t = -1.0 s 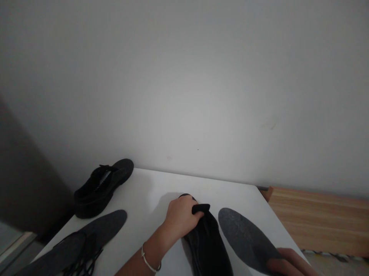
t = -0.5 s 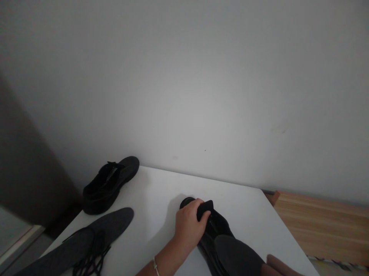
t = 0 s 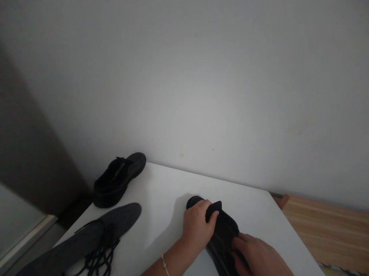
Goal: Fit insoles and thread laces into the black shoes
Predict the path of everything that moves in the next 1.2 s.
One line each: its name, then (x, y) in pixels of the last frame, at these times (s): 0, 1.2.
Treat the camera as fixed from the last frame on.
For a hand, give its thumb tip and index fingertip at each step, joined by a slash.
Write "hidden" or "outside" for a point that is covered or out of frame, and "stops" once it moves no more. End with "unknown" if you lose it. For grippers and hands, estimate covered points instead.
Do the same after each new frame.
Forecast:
right hand: (242, 253)/(233, 259) (230, 241)/(210, 224)

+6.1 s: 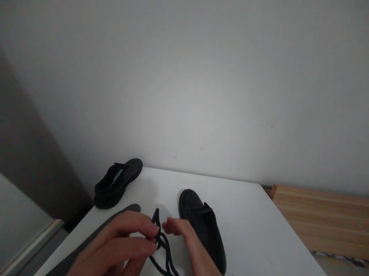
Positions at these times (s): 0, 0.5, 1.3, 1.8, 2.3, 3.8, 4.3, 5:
black leather shoe: (202, 229) (202, 229) (202, 229) (202, 229) (202, 229) (202, 229) (203, 222) (200, 214)
black shoelace: (163, 245) (173, 253) (191, 216) (211, 227) (222, 234) (228, 222) (236, 221) (245, 223)
left hand: (138, 249)/(142, 252) (133, 228)/(139, 233) (94, 191)/(84, 192) unknown
right hand: (166, 275)/(168, 225) (218, 218)/(208, 226) (284, 207)/(276, 214) unknown

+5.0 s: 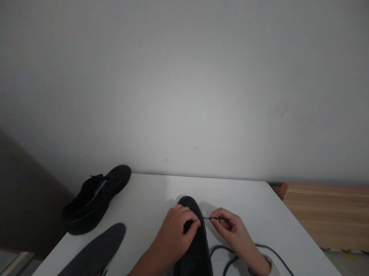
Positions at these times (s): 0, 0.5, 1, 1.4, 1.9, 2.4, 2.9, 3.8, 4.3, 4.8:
black leather shoe: (195, 241) (198, 242) (198, 246) (196, 247) (196, 247) (197, 249) (195, 248) (197, 246) (193, 243) (193, 243)
black shoelace: (255, 246) (253, 244) (252, 244) (253, 243) (252, 243) (252, 243) (252, 243) (254, 243) (254, 242) (211, 219)
left hand: (197, 222)/(201, 227) (198, 227)/(205, 227) (208, 228)/(205, 227) (201, 226)/(203, 225) (199, 226)/(203, 225) (198, 227)/(203, 225) (198, 226)/(202, 226) (196, 227)/(201, 228) (188, 221)/(190, 224) (122, 206)/(120, 205)
right hand: (210, 220)/(210, 222) (210, 228)/(213, 232) (206, 218)/(202, 218) (209, 220)/(211, 226) (210, 230)/(213, 236) (208, 223)/(211, 230) (205, 224)/(208, 232) (207, 224)/(203, 227) (207, 221)/(205, 225) (217, 210)/(217, 216)

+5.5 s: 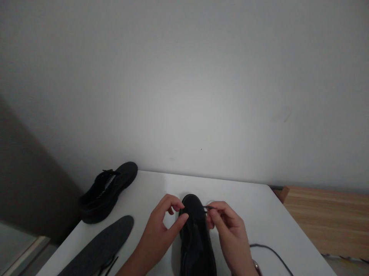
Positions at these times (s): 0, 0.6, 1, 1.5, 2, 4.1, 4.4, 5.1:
black leather shoe: (196, 238) (194, 238) (192, 238) (191, 239) (193, 240) (196, 251) stops
black shoelace: (257, 245) (249, 243) (248, 242) (248, 244) (250, 244) hidden (166, 228) hidden
left hand: (184, 214)/(183, 212) (183, 221)/(183, 220) (179, 221)/(180, 220) (180, 222)/(181, 216) (181, 217)/(184, 217) unknown
right hand: (209, 208)/(205, 210) (190, 210)/(188, 208) (190, 218)/(185, 219) (193, 221)/(189, 222) (188, 220)/(183, 221) unknown

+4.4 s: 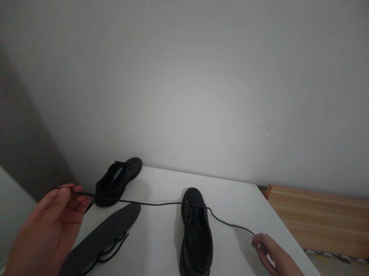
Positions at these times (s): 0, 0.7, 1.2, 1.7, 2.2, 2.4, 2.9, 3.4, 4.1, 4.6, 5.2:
black shoelace: (176, 203) (228, 200) (241, 202) (240, 207) (232, 205) (225, 190) (213, 202) (212, 207) (212, 214) stops
left hand: (77, 185)/(75, 192) (188, 155)/(190, 155) (238, 158)/(241, 162) (245, 170)/(256, 171) (238, 185)/(241, 191) (208, 161)/(210, 165) (141, 165)/(140, 169) (156, 184)/(156, 183) (181, 208)/(184, 211) stops
right hand: (255, 248)/(253, 247) (288, 149)/(293, 151) (259, 167)/(262, 164) (252, 178)/(256, 176) (239, 177)/(246, 180) (253, 166)/(258, 165) (280, 193)/(283, 192) unknown

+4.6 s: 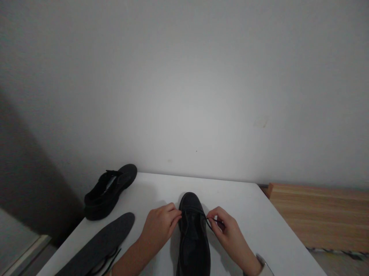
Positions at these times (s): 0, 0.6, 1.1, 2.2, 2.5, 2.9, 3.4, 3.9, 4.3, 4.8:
black shoelace: (208, 221) (211, 220) (211, 227) hidden hidden (209, 213) (212, 224) stops
left hand: (177, 216)/(181, 218) (178, 216)/(181, 218) (186, 218)/(188, 215) (179, 219)/(189, 212) (181, 217)/(190, 215) (160, 191)/(162, 190) (176, 206)/(174, 214) (184, 224)/(185, 237) (196, 239)/(194, 253) (193, 248)/(192, 258)
right hand: (210, 217)/(207, 221) (207, 217)/(204, 221) (204, 225)/(200, 218) (205, 220)/(195, 214) (204, 218)/(194, 214) (234, 204)/(233, 203) (222, 205)/(222, 210) (203, 225)/(204, 237) (198, 245)/(200, 260) (205, 230)/(208, 249)

